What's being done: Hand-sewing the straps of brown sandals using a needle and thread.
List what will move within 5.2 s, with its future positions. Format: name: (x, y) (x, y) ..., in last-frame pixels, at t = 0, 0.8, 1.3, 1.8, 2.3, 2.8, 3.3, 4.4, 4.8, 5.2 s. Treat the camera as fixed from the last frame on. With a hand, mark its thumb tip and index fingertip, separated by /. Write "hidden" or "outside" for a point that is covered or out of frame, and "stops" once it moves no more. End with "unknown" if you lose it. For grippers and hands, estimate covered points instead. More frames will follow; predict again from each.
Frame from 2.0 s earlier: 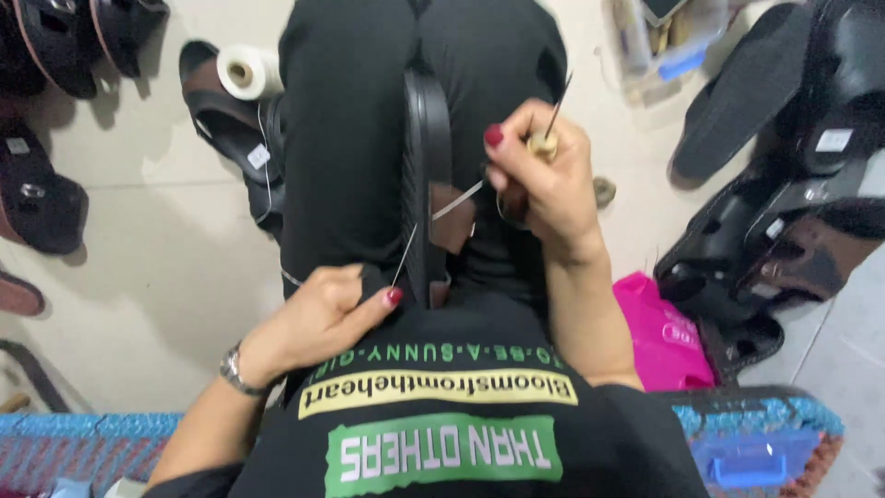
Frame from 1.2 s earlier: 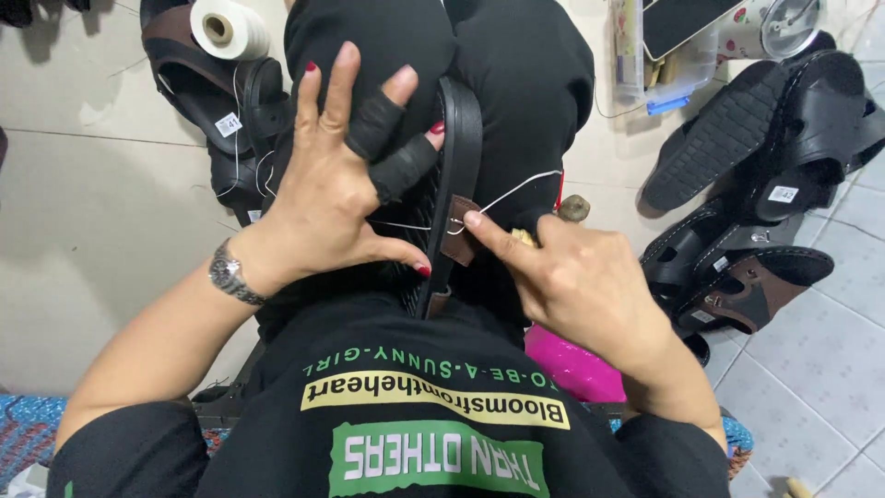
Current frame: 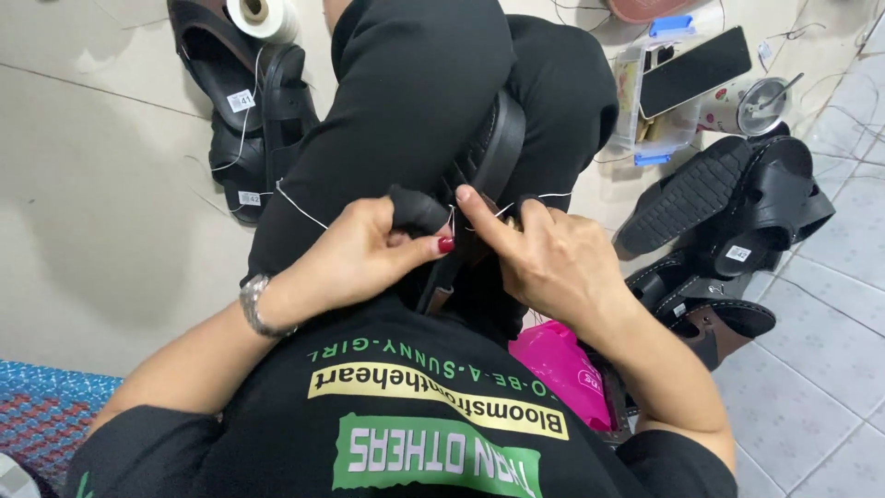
black-soled sandal with brown straps: (477, 194) (496, 208) (503, 211) (473, 201) (473, 201) (473, 201) (479, 212) (474, 200) (484, 207) (498, 205)
wooden-handled sewing awl: hidden (567, 267) (542, 258) (822, 284) (585, 230) (569, 234) (553, 239) hidden hidden (585, 263)
white sewing thread: (454, 224) (499, 238) (508, 242) (481, 213) (489, 222) (477, 217) (469, 227) (466, 214) (488, 227) (507, 234)
left hand: (439, 241)/(441, 226) (487, 275)/(471, 193) (482, 267)/(476, 198) (323, 146)/(294, 153) (455, 226)/(410, 225) (263, 172)/(263, 193) (456, 264)/(494, 139) (452, 217)/(454, 192) (486, 265)/(465, 195) (498, 265)/(483, 216)
right hand: (511, 229)/(462, 190) (514, 276)/(518, 266) (558, 227)/(539, 222) (788, 245)/(841, 231) (557, 220)/(545, 235) (654, 200)/(683, 166) (540, 253)/(511, 210) (506, 225)/(505, 209) (573, 285)/(537, 234) (547, 292)/(549, 283)

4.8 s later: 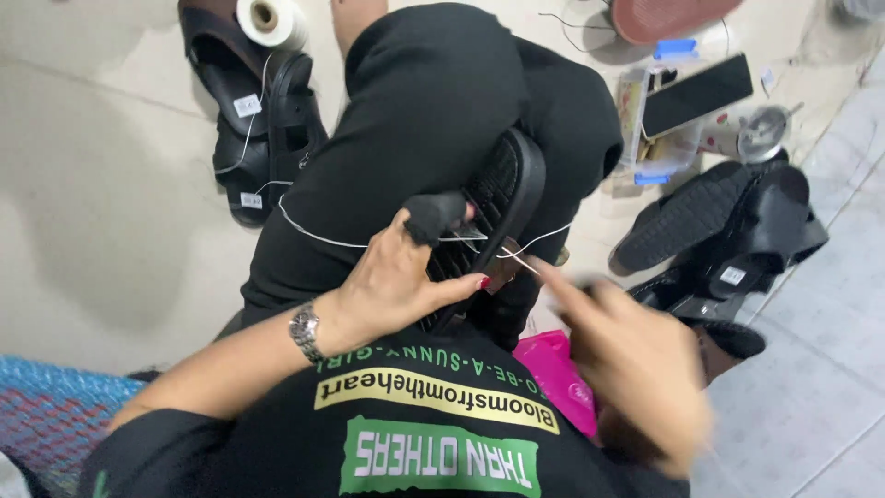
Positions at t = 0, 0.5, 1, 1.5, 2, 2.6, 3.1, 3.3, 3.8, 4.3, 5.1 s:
black-soled sandal with brown straps: (492, 225) (506, 225) (510, 229) (479, 225) (479, 225) (479, 225) (481, 234) (482, 231) stops
wooden-handled sewing awl: hidden (588, 291) (569, 282) (824, 324) (628, 241) (568, 259) (544, 260) (556, 269) (584, 290) (611, 311) (779, 276)
white sewing thread: (495, 246) (512, 254) (520, 253) (502, 226) (524, 252) (466, 235) (476, 244) (476, 244) (477, 230) (501, 231) (505, 232)
left hand: (490, 285)/(476, 213) (506, 288)/(495, 237) (494, 275)/(475, 245) (225, 90)/(187, 24) (495, 243)/(475, 201) (328, 137)/(262, 137) (463, 279)/(510, 169) (484, 283)/(510, 153) (453, 257)/(461, 238) (452, 260)/(438, 178) (212, 104)/(171, 16)
right hand: (575, 312)/(544, 259) (548, 316)/(549, 307) (586, 283)/(572, 254) (794, 288)/(870, 277) (606, 250)/(591, 249) (553, 268)/(533, 230) (536, 265)/(517, 232) (515, 255)/(519, 234) (516, 245)/(515, 227) (565, 328)/(589, 270) (775, 261)/(829, 234)

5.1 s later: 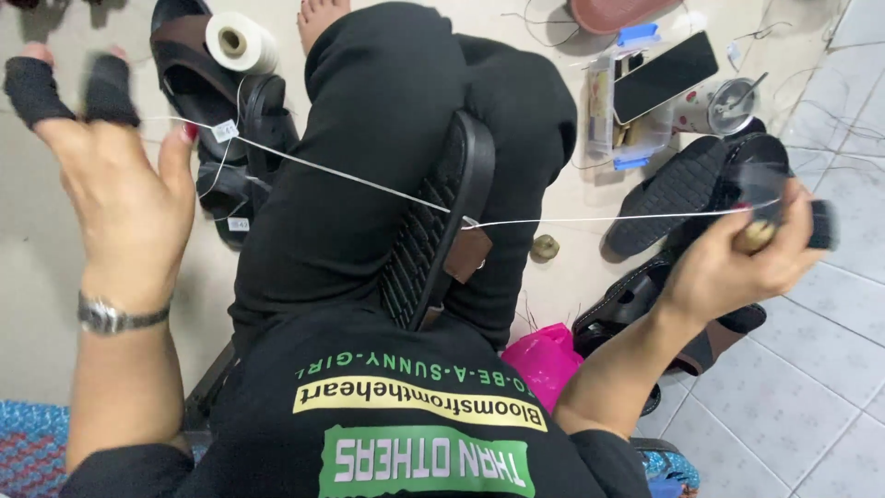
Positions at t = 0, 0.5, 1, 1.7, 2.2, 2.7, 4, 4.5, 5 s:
black-soled sandal with brown straps: (445, 221) (445, 221) (456, 219) (465, 201) (461, 218) (461, 227) (445, 207) stops
wooden-handled sewing awl: (755, 234) (575, 216) (535, 193) (615, 210) (521, 255) hidden (506, 252) (703, 277) (560, 262)
white sewing thread: (463, 220) (479, 225) (435, 232) (459, 202) (439, 236) (439, 236) (445, 219) (451, 211) (458, 223)
left hand: (173, 132)/(118, 53) (461, 245)/(400, 247) (411, 272)/(378, 293) (304, 269)/(327, 215) (425, 268)/(460, 153) (430, 280)/(462, 176) (415, 261)/(402, 182) (255, 154)/(209, 150) (411, 295)/(434, 272)
right hand: (750, 219)/(796, 183) (561, 216)/(549, 226) (482, 175)/(550, 134) (578, 206)/(604, 162) (508, 260)/(477, 234) (485, 260)/(457, 236) (496, 242)/(506, 224) (692, 233)/(702, 243) (508, 258)/(509, 254)

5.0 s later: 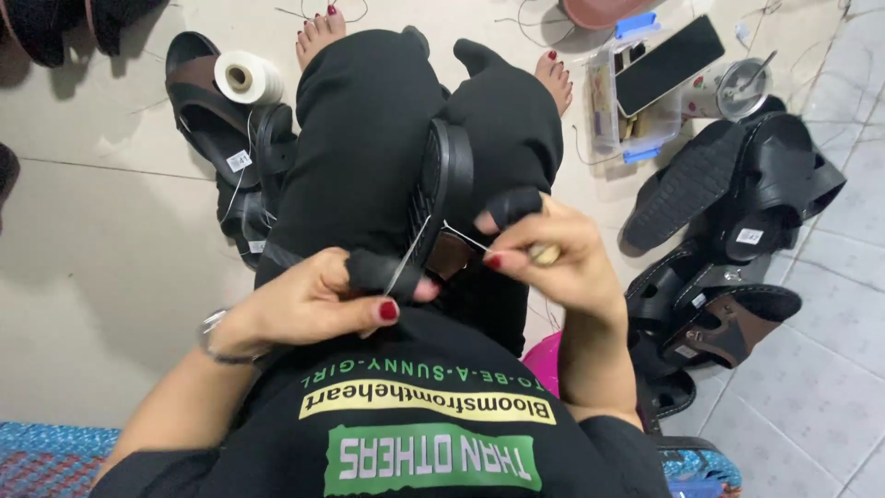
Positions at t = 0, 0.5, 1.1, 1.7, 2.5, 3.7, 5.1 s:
black-soled sandal with brown straps: (442, 205) (442, 205) (448, 228) (441, 224) (440, 213) (429, 217) (462, 237)
wooden-handled sewing awl: (545, 253) (588, 200) (517, 244) (526, 244) (536, 245) hidden (540, 248)
white sewing thread: (440, 225) (450, 230) (435, 240) (434, 231) (448, 219) (468, 214) (456, 247)
left hand: (398, 300)/(419, 275) (329, 265)/(320, 291) (434, 268)/(443, 159) (383, 282)/(400, 262) (408, 259)/(378, 168) (167, 145)/(94, 90) (454, 271)/(463, 169)
right hand: (493, 254)/(494, 251) (534, 204)/(537, 183) (512, 242)/(473, 223) (480, 236)/(479, 223) (504, 251)/(521, 206) (787, 231)/(784, 232) (530, 258)/(499, 229)

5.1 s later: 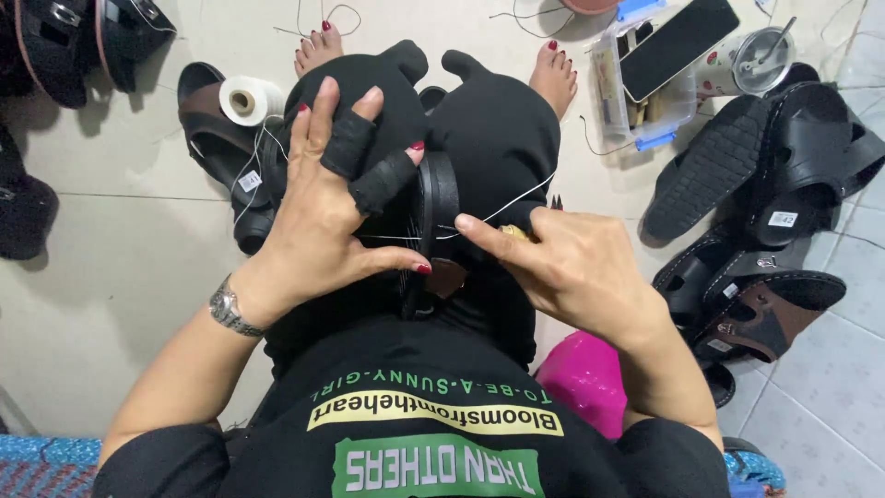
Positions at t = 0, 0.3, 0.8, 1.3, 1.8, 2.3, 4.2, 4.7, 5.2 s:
black-soled sandal with brown straps: (434, 228) (431, 228) (408, 230) (409, 216) (412, 219) (414, 214) (414, 214) (412, 219) (409, 203)
wooden-handled sewing awl: (513, 234) (489, 239) (524, 257) (558, 274) (668, 242) (489, 232) hidden (482, 238) hidden
white sewing thread: (426, 237) (426, 237) (412, 227) (429, 214) (430, 215) (428, 202) (424, 224) (398, 232) (398, 232)
left hand: (428, 264)/(425, 155) (434, 270)/(426, 161) (373, 272)/(384, 243) (407, 254)/(371, 189) (383, 251)/(373, 198) (357, 231)/(342, 191) (186, 168)/(150, 174) (402, 265)/(403, 161) (406, 249)/(396, 147)
right hand: (504, 245)/(466, 217) (498, 255)/(447, 219) (464, 232)/(454, 213) (557, 312)/(532, 244) (614, 208)/(619, 186) (501, 216)/(481, 183) (525, 233)/(486, 194) (475, 245)/(430, 223) (445, 239)/(412, 212)

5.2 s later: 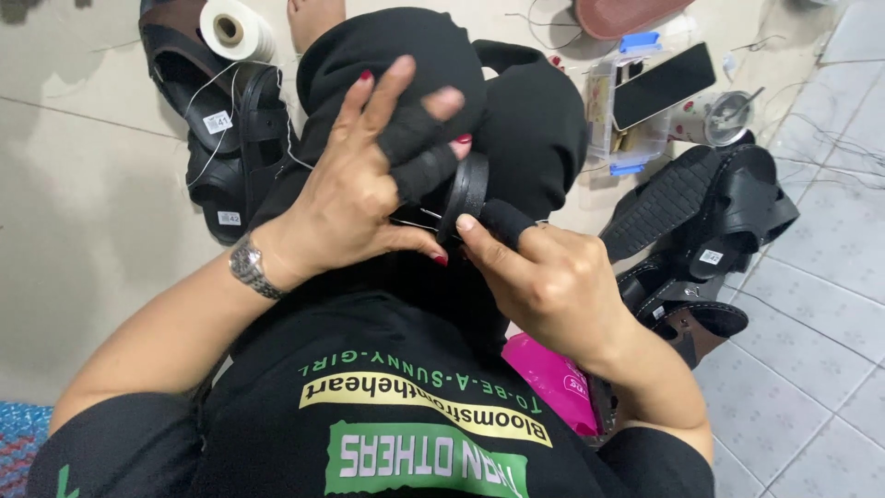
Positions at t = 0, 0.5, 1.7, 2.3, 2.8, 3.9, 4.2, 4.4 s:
black-soled sandal with brown straps: (460, 210) (458, 204) (458, 204) (470, 229) (467, 225) (491, 194) stops
wooden-handled sewing awl: hidden hidden (783, 288) (600, 250) (529, 203) (533, 245) (562, 244) (552, 226)
white sewing thread: (426, 225) (444, 226) (458, 223) (471, 248) (418, 249) (461, 216) (476, 221) (463, 220)
left hand: (442, 253)/(461, 153) (434, 248)/(431, 223) (154, 106)/(63, 111) (443, 281)/(431, 247) (379, 296)/(346, 281) (413, 240)/(420, 199) (433, 252)/(430, 239) (437, 244)/(380, 257)
right hand: (490, 251)/(468, 221) (489, 240)/(486, 224) (766, 248)/(785, 247) (584, 260)/(566, 263) (464, 203)/(513, 180) (499, 256)/(530, 189) (515, 261)/(520, 260) (509, 214)/(514, 224)

